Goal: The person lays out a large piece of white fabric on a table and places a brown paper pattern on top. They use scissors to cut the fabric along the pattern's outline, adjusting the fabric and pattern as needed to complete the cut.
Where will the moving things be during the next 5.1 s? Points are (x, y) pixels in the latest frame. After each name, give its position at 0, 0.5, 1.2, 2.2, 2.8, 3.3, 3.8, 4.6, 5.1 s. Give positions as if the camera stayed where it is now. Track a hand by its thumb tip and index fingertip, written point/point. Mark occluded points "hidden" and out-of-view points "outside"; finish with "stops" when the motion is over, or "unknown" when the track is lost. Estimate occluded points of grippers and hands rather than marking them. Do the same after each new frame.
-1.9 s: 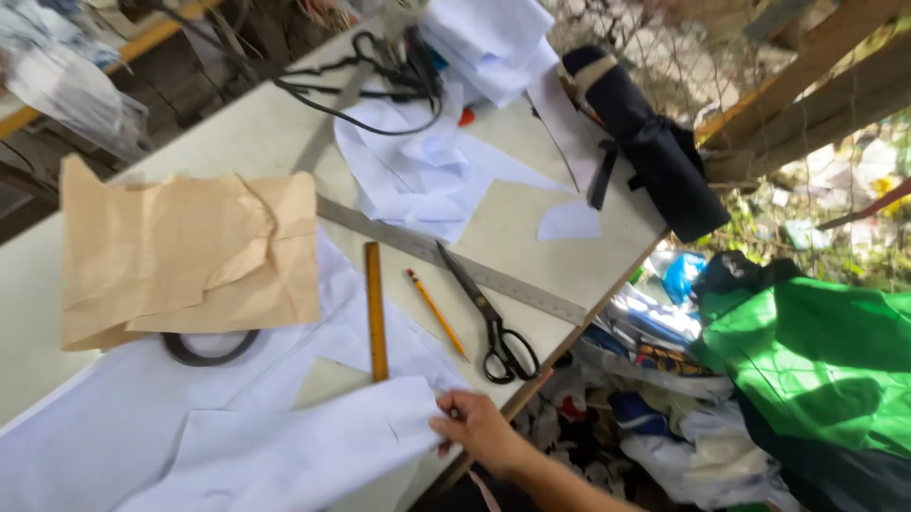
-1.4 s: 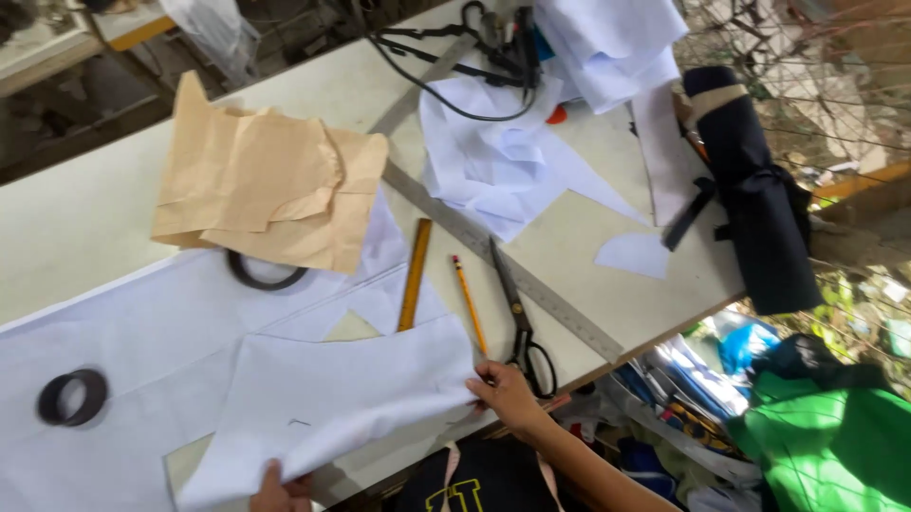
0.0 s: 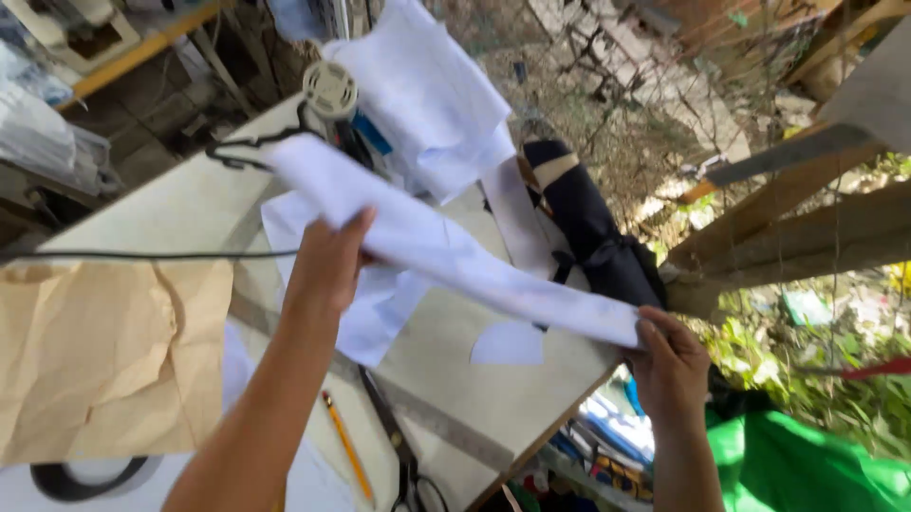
small cut white fabric panel: (448, 253) (441, 70) (467, 96) stops
large white fabric: (128, 491) (128, 491) (128, 491) (128, 491) outside outside outside outside outside
black-handled scissors: (403, 452) (403, 452) (403, 452) (407, 365) (416, 353) (410, 467) outside outside outside
wooden ruler: hidden hidden (281, 425) (361, 423) stops
metal L-square ruler: (242, 306) (242, 306) (242, 306) (203, 301) (157, 370) stops
crumpled white fabric scraps: (363, 292) (363, 292) (363, 238) (393, 257) stops
left hand: (366, 205)/(370, 208) (343, 81)/(331, 64) (294, 492)/(267, 477) (302, 464)/(288, 447) (198, 474)/(190, 471) outside outside outside outside
right hand: (647, 320)/(644, 310) (508, 156)/(513, 142) (411, 289)/(386, 277) (391, 364)/(389, 323) (427, 410)/(432, 357) outside outside outside outside

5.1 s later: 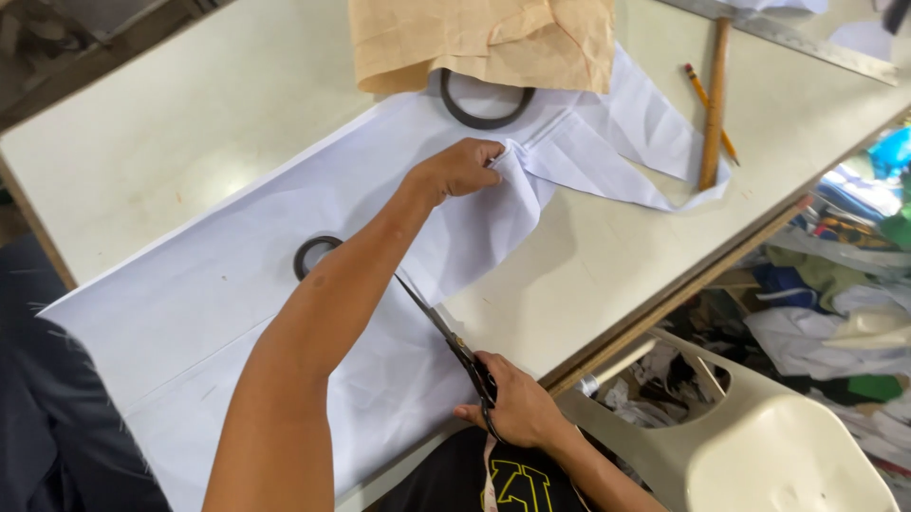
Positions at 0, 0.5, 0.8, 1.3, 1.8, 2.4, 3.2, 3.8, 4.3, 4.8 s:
large white fabric: (363, 270) (367, 258) (374, 276) (364, 282) (351, 265) (373, 244) (381, 234) (375, 253) (378, 245) (378, 245)
brown paper pattern: (484, 40) (484, 40) (484, 40) (484, 40) (484, 40) (484, 40) (484, 40) (484, 40) (484, 40) outside
black-handled scissors: (460, 348) (471, 365) (563, 399) (590, 383) (624, 334) (628, 260) (556, 246) (776, 75) (767, 96) (767, 96)
wooden ruler: (715, 104) (715, 104) (715, 104) (700, 86) (672, 66) stops
left hand: (491, 178)/(501, 174) (520, 166)/(535, 155) (442, 190)/(459, 195) (339, 318)/(350, 311) (342, 329)/(332, 309) (463, 217)/(457, 207) (456, 243)/(456, 235) (365, 359)/(325, 352) (440, 252)/(416, 235) (428, 52)/(401, 38)
right hand: (454, 408)/(476, 351) (477, 425)/(490, 370) (580, 452)/(577, 436) (599, 429)/(596, 426) (618, 365)/(622, 371) (659, 291)/(625, 276) (583, 268)/(559, 263) (757, 118)/(783, 81) (646, 58)/(631, 37) (675, 29)/(681, 39)

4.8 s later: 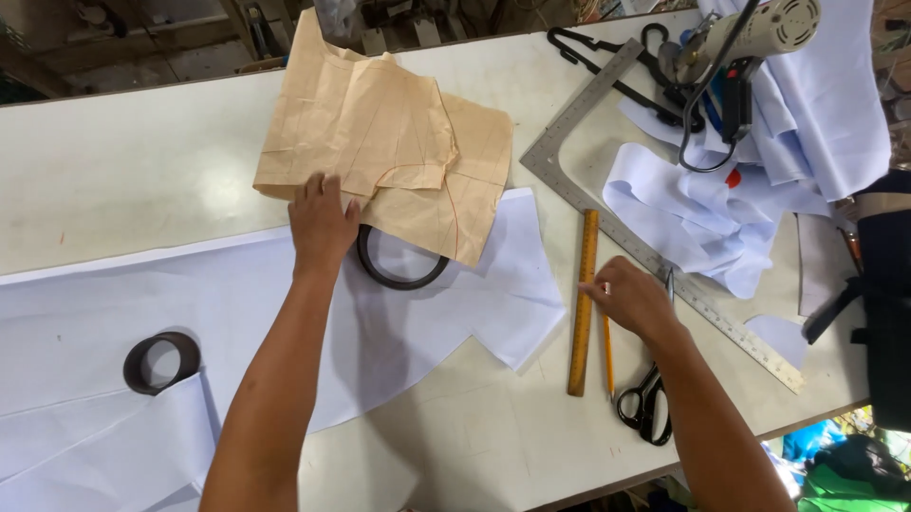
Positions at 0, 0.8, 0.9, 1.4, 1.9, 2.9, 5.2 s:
brown paper pattern: (384, 142) (221, 170) (194, 185) (236, 163) (248, 160) (117, 163) (124, 166)
large dark ring weight: (403, 249) (406, 263) (405, 258) (401, 249) (399, 257) (158, 172) (159, 178)
left hand: (356, 202)/(337, 180) (2, 229)/(24, 220) outside (231, 155)/(238, 142) (255, 220)/(250, 187) (88, 222)/(76, 211) outside
right hand: (579, 281)/(589, 286) (447, 253)/(457, 242) (442, 251)/(454, 236) (434, 249)/(451, 234) (430, 253)/(447, 264) (202, 170)/(218, 182) (547, 353)/(560, 335)

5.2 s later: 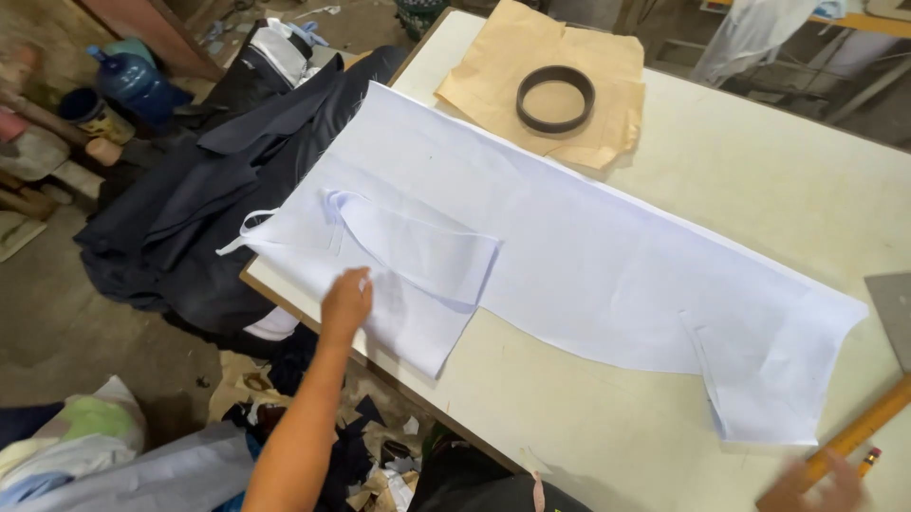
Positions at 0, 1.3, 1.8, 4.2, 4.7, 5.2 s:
large white fabric: (520, 256) (513, 246) (508, 242) (487, 186) (468, 237) (470, 286)
left hand: (366, 279)/(367, 269) (474, 151)/(492, 142) (466, 138)/(472, 138) (221, 134)/(230, 124) (306, 237)/(302, 240) (363, 293)/(372, 266)
right hand: (761, 437)/(796, 431) (659, 271)/(662, 259) (798, 289)/(818, 274) unknown

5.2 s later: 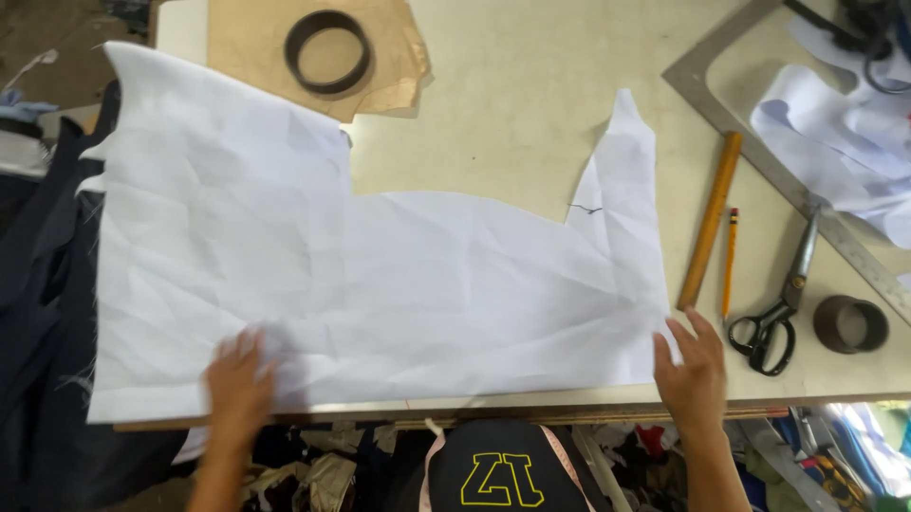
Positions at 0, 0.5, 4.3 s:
large white fabric: (363, 292) (367, 224) (367, 224)
brown paper pattern: (316, 54) (316, 54) (385, 300)
left hand: (265, 366)/(255, 334) (304, 231)/(290, 215) unknown
right hand: (654, 336)/(664, 320) (581, 297)/(599, 270) (638, 349)/(671, 330)

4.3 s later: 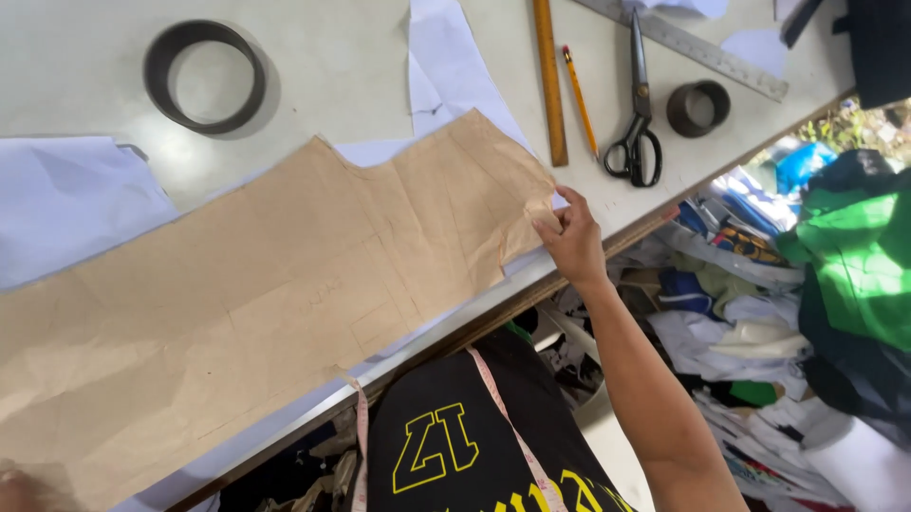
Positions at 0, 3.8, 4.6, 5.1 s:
brown paper pattern: (263, 306) (310, 308) (333, 285) (347, 274)
right hand: (538, 224)/(560, 191) (481, 235)/(486, 195) (484, 226)/(488, 191) (502, 234)/(517, 184)

